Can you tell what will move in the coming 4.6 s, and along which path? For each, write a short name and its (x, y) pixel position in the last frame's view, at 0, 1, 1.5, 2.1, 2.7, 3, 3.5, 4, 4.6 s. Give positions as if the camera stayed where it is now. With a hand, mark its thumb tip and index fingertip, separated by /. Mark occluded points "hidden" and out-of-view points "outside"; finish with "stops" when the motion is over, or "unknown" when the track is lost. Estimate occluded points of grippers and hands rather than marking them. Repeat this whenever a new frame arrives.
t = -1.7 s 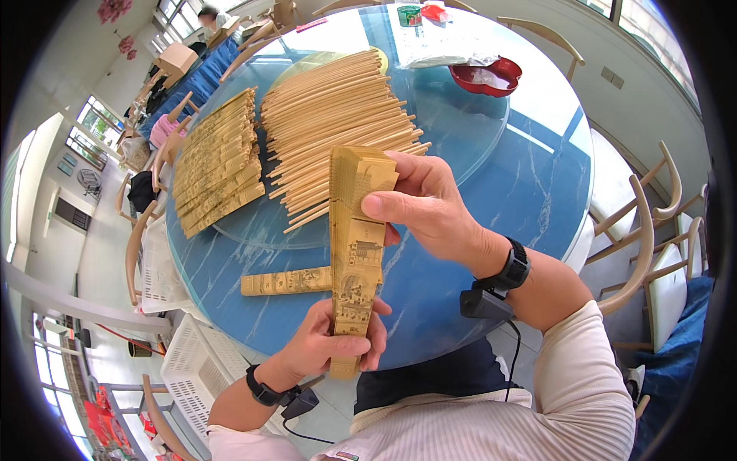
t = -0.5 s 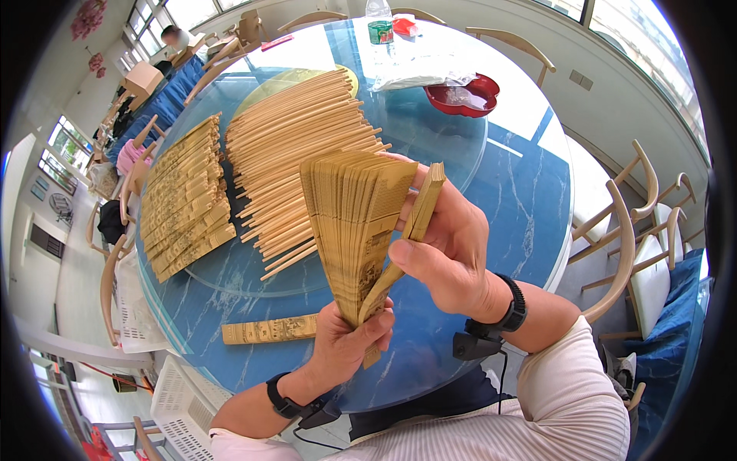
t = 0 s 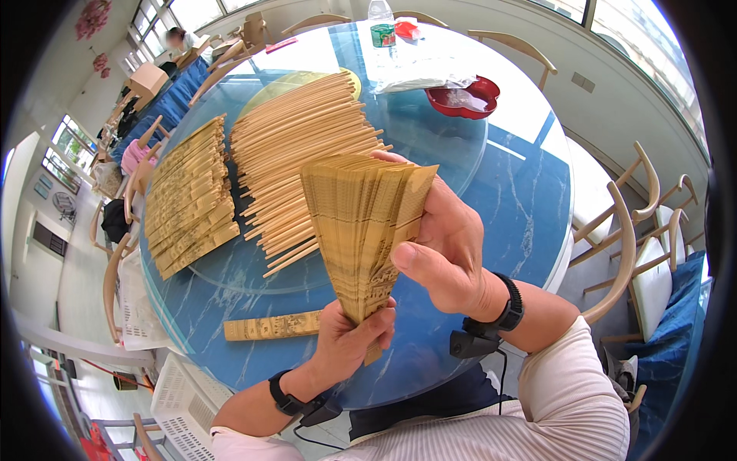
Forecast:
thick stack of printed paper sleeves: (362, 244) (400, 250) (351, 258) (309, 242) (308, 256) (305, 247) (281, 283) (291, 318) (291, 321)
left hand: (388, 312)/(392, 304) (372, 311)/(365, 282) (326, 305)/(281, 274) (235, 269)/(225, 240) (246, 296)/(205, 237) (235, 275)/(203, 233) (193, 301)/(195, 280) (208, 320)/(209, 310) (227, 324)/(212, 310)
right hand: (399, 250)/(378, 157) (447, 119)/(440, 134) (430, 123)/(424, 139) (409, 144)/(407, 182) (398, 153)/(408, 189) (398, 153)/(400, 192) (329, 267)/(344, 262) (334, 303)/(342, 305) (336, 313)/(356, 301)

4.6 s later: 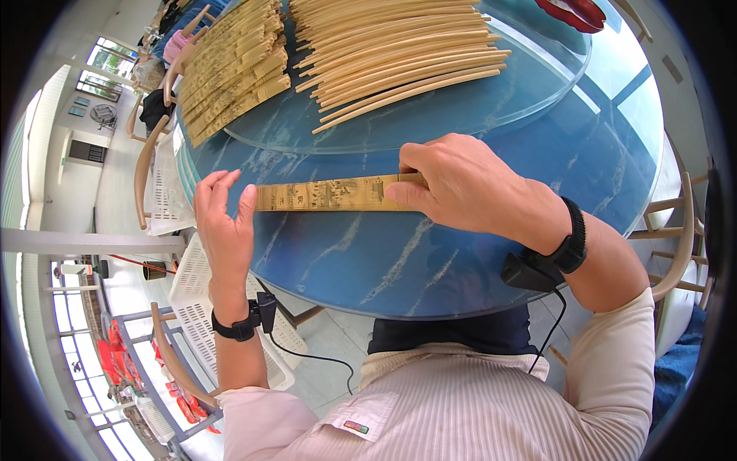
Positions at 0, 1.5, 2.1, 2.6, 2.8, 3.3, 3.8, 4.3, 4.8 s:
thick stack of printed paper sleeves: (336, 194) (355, 207) (340, 215) (336, 222) (341, 222) (341, 226) (360, 221) (351, 223) (341, 233)
thin stack of printed paper sleeves: hidden (357, 198) (336, 203) (330, 211) (335, 210) (336, 215) (358, 209) hidden hidden
left hand: (256, 193)/(242, 176) (333, 249)/(321, 184) (305, 243)/(268, 186) (188, 227)/(237, 171) (179, 227)/(232, 166) (211, 231)/(256, 165) (355, 252)/(336, 187) (308, 251)/(292, 219) (259, 250)/(277, 207)
right hand: (397, 190)/(422, 181) (396, 224)/(401, 183) (407, 220)/(406, 186) (408, 230)/(405, 199) (408, 232)/(407, 199) (408, 232)/(408, 202) (405, 233)/(403, 203) (420, 218)/(410, 192) (408, 233)/(397, 205)

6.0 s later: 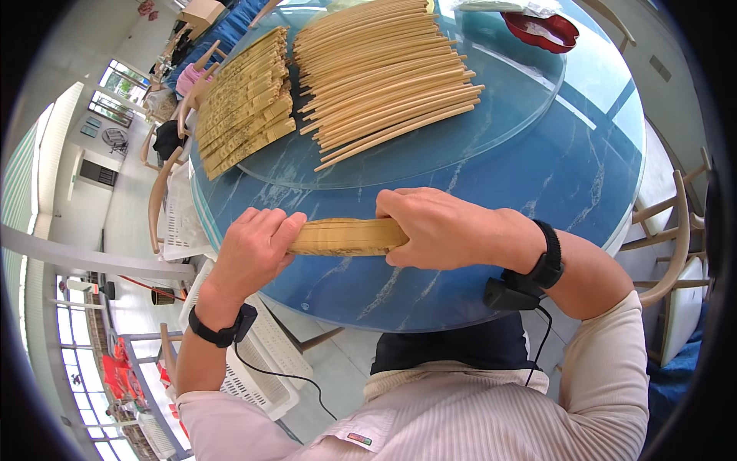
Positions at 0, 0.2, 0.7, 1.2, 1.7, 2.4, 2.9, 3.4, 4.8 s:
thick stack of printed paper sleeves: (343, 236) (346, 237) (345, 215) (349, 210) (342, 208) (363, 204) stops
pair of bamboo chopsticks: (397, 131) (397, 131) (397, 131) (397, 131) (397, 131) (397, 131) (414, 128) (400, 141) (358, 171)
left hand: (287, 249)/(303, 220) (296, 249)/(311, 223) (291, 233)/(295, 208) (298, 234)/(302, 194) (292, 225)/(297, 193) (287, 229)/(272, 188) (346, 134)/(339, 132) (334, 165)/(332, 158) (286, 160)/(346, 139)
right hand: (399, 253)/(391, 222) (401, 246)/(398, 218) (409, 226)/(415, 206) (420, 218)/(421, 198) (422, 212)/(418, 203) (430, 108)/(444, 95) (457, 103)/(463, 99) (444, 131)/(441, 119) (394, 177)/(399, 158)

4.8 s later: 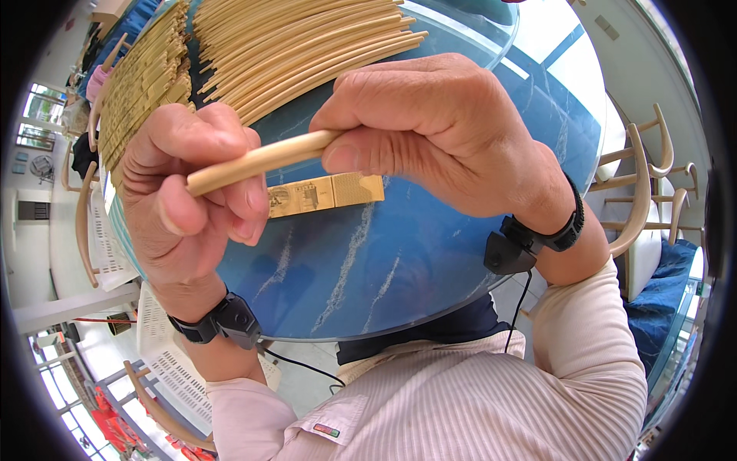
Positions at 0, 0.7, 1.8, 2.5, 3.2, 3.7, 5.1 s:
pair of bamboo chopsticks: (271, 157) (438, 74) (421, 43) (360, 91) (349, 96) (334, 113) hidden
printed paper chopstick sleeve: hidden hidden (285, 85) (155, 124) (173, 114) (150, 107) (187, 117)
left hand: (141, 185)/(237, 119) (342, 218)/(341, 165) (330, 105)/(377, 134) (176, 123)/(182, 82) (222, 109)/(221, 75) (175, 118)/(179, 86) (226, 93)/(265, 71)
right hand: (323, 165)/(327, 134) outside/(398, 19) (368, 57)/(389, 53) (362, 104)/(364, 80) (346, 108)/(352, 84) (342, 119)/(359, 140) (322, 132)/(313, 107)

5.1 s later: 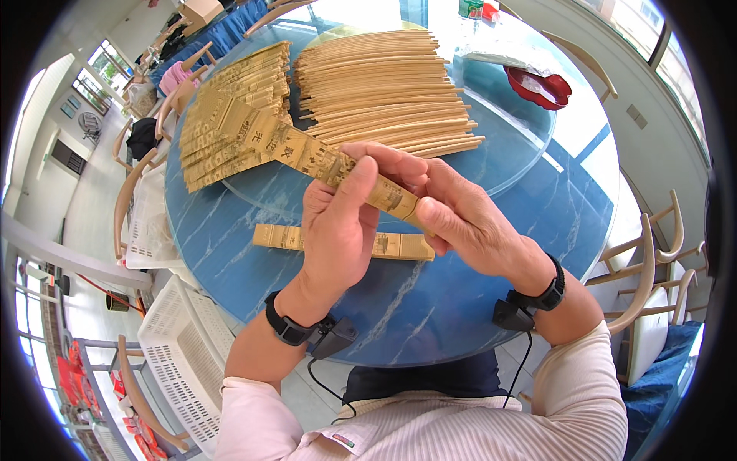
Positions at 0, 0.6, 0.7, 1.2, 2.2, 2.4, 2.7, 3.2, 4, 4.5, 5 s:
pair of bamboo chopsticks: hidden (363, 211) (368, 213) (375, 220) (390, 229) hidden hidden hidden hidden hidden hidden
printed paper chopstick sleeve: (322, 163) (223, 166) (227, 168) (257, 167) (294, 170) (307, 150) (311, 143) (196, 143) hidden hidden hidden
pair of bamboo chopsticks: hidden hidden hidden hidden hidden hidden hidden (421, 161) (421, 161) (399, 178) (409, 170)
left hand: (365, 161)/(388, 153) (206, 139)/(230, 150) (216, 137)/(242, 152) (239, 137)/(265, 153) (278, 142)/(312, 160) (343, 144)/(363, 144) (369, 157)/(366, 147) (186, 133)/(190, 124) (309, 169)/(306, 171) (324, 183)/(322, 177) (328, 188)/(323, 185)
right hand: (415, 204)/(401, 183) (401, 229)/(408, 238) (402, 231)/(407, 241) (400, 237)/(386, 227) (398, 234)/(392, 226) (411, 209)/(404, 213) (423, 184)/(428, 187) (405, 216)/(419, 210) (408, 194)/(422, 195) (444, 149)/(449, 156) (449, 140)/(457, 144)

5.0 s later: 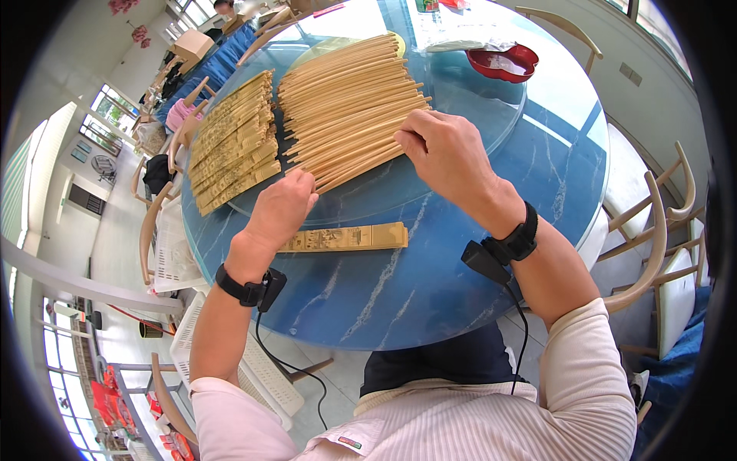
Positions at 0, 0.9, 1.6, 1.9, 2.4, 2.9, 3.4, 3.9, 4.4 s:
pair of bamboo chopsticks: (363, 167) (398, 119) (385, 142) (380, 162) (400, 139) (367, 157) (371, 157) (370, 163) (351, 172)
printed paper chopstick sleeve: hidden hidden (351, 227) (347, 206) (336, 160) (274, 157) (271, 156) (291, 157) (268, 149)
left hand: (312, 196)/(308, 193) (343, 215)/(331, 196) (366, 243)/(360, 219) (360, 222)/(347, 186) (346, 174)/(360, 178) (291, 164)/(297, 156) (289, 172)/(292, 153) (314, 176)/(318, 163) (293, 166)/(296, 166)
right hand: (400, 133)/(410, 135) (389, 128)/(397, 124) (375, 155)/(389, 162) (370, 189)/(384, 178) (376, 158)/(388, 143) (378, 174)/(378, 165) (380, 176)/(387, 166) (376, 174)/(378, 169) (372, 185)/(371, 181)

